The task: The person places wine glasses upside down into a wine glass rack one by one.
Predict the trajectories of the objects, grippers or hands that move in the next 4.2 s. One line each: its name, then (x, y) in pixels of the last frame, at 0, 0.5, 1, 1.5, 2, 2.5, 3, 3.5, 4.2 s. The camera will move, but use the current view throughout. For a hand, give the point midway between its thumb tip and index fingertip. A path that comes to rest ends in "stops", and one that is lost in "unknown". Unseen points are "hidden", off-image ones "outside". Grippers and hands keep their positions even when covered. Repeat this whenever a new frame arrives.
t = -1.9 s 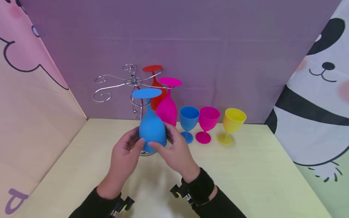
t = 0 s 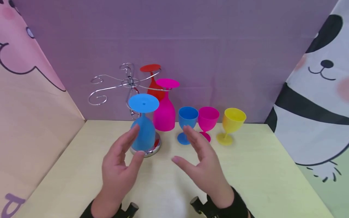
yellow plastic wine glass: (232, 124) (232, 124) (232, 124) (232, 124) (232, 124) (230, 123) (230, 123) (228, 128) (226, 135)
left hand: (141, 140) (142, 143) (108, 126) (90, 106) (93, 101) (94, 99) (97, 101) stops
right hand: (180, 142) (191, 139) (215, 128) (243, 116) (239, 115) (236, 115) (234, 116) (234, 119) (233, 124)

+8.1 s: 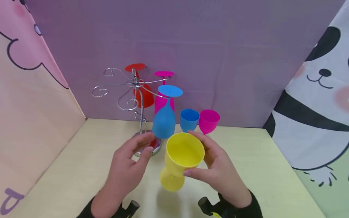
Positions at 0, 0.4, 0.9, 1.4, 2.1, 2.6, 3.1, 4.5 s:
yellow plastic wine glass: (182, 158) (186, 153) (194, 141) (190, 141) (169, 150) (167, 152) (166, 153) (150, 150)
left hand: (154, 141) (158, 143) (164, 149) (173, 155) (158, 141) (155, 140) (153, 138) (133, 133)
right hand: (186, 149) (191, 145) (205, 138) (204, 142) (182, 152) (179, 155) (176, 156) (178, 152)

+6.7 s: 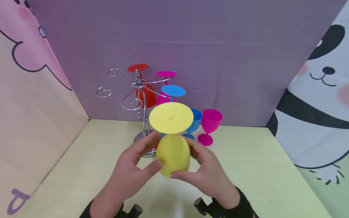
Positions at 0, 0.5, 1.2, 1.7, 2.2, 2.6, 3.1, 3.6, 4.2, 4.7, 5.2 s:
yellow plastic wine glass: (173, 147) (172, 148) (170, 147) (168, 148) (164, 144) (154, 132) (149, 125) (145, 122) (138, 123) (135, 126) (143, 126)
left hand: (162, 145) (165, 150) (164, 150) (162, 150) (158, 145) (147, 134) (143, 126) (139, 125) (132, 127) (129, 130) (136, 129)
right hand: (174, 155) (172, 154) (173, 154) (171, 154) (169, 149) (158, 138) (154, 130) (149, 128) (141, 130) (139, 133) (145, 133)

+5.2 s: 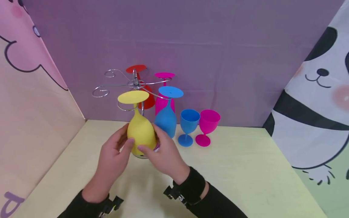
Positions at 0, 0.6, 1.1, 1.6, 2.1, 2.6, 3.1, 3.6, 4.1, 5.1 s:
chrome wine glass rack: (141, 110) (141, 110) (141, 110) (141, 110) (141, 110) (141, 110) (141, 110) (141, 110) (141, 110) (139, 97)
left hand: (133, 131) (135, 133) (130, 134) (141, 138) (139, 140) (132, 134) (96, 109) (86, 100) (98, 97) (102, 95)
right hand: (143, 134) (147, 136) (162, 141) (193, 142) (224, 134) (223, 131) (219, 127) (226, 124) (218, 120) (210, 119)

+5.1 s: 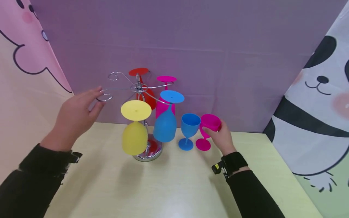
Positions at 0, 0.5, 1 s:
pink plastic wine glass: (209, 128) (211, 130) (218, 133)
right hand: (211, 123) (213, 125) (220, 127)

